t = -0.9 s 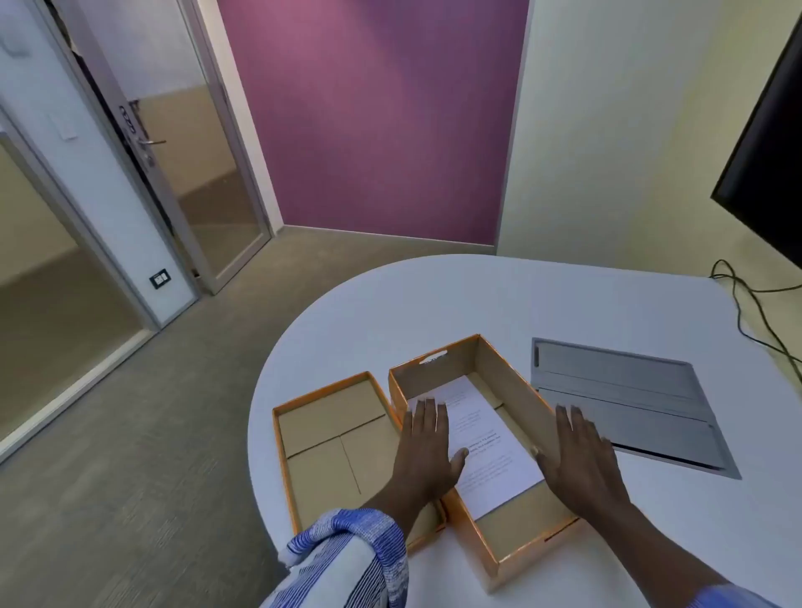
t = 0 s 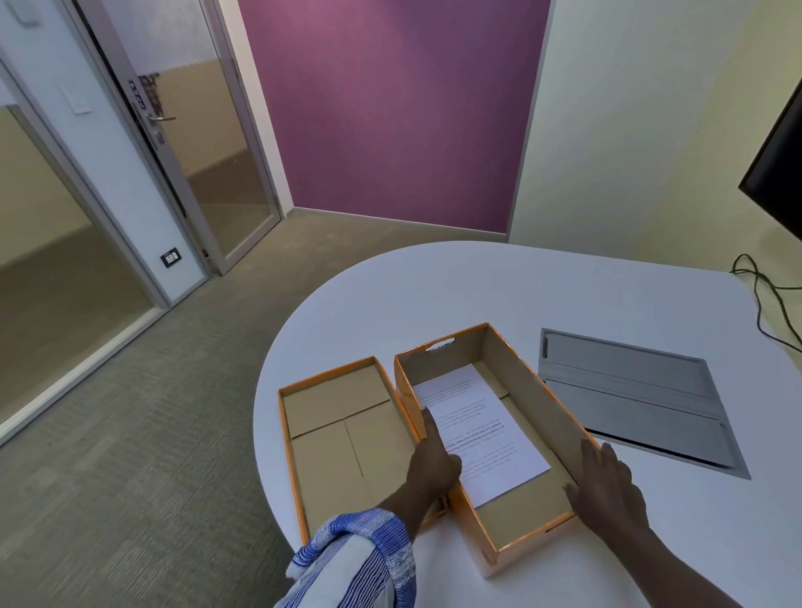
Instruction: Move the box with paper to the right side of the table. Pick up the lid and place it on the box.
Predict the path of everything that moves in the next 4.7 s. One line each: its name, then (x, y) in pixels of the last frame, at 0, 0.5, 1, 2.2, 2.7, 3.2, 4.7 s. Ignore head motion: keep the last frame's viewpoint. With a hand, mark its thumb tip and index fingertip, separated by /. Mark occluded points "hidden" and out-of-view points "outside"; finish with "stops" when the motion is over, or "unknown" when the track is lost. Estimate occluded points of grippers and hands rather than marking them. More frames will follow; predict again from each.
orange cardboard box with paper inside: (494, 439) (531, 442) (650, 479) (681, 515) stops
orange cardboard box lid: (351, 449) (351, 449) (351, 449) (351, 449) (356, 454) (373, 439) (687, 468)
left hand: (454, 457)/(423, 406) (489, 447)/(472, 411) (610, 473)/(585, 428) (453, 454)/(434, 449) (338, 500)/(298, 489) (338, 474)/(339, 481) (611, 441)/(586, 453)
right hand: (562, 479)/(587, 441) (608, 464)/(627, 430) (784, 517)/(788, 497) (517, 448)/(533, 412) (421, 501)/(432, 469) (428, 476)/(446, 457) outside

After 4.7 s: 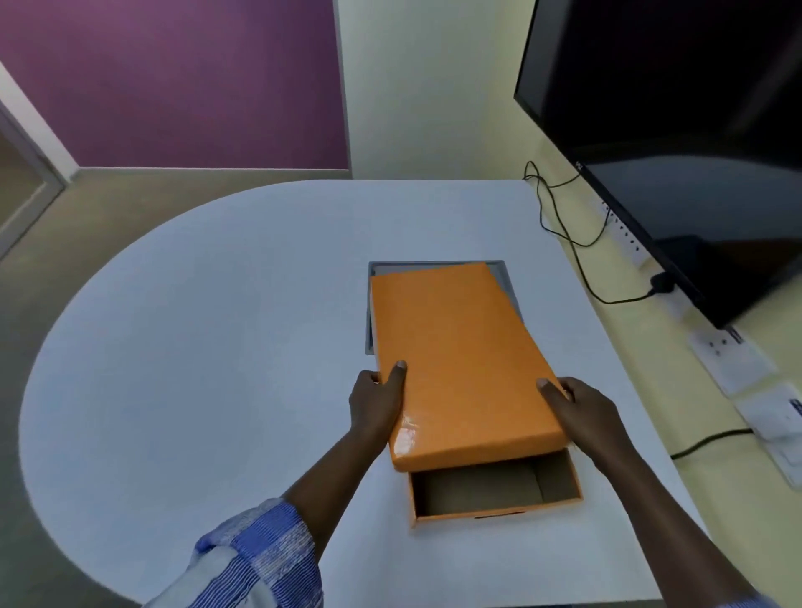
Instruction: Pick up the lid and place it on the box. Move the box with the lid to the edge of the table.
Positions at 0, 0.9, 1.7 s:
orange cardboard box with paper inside: (491, 486) (491, 486) (584, 430)
orange cardboard box lid: (461, 364) (482, 405) (510, 404)
left hand: (398, 360)/(386, 376) (435, 428)/(400, 420) (461, 426)/(432, 413)
right hand: (542, 377)/(545, 381) (561, 453)/(565, 449) (581, 444)/(580, 447)

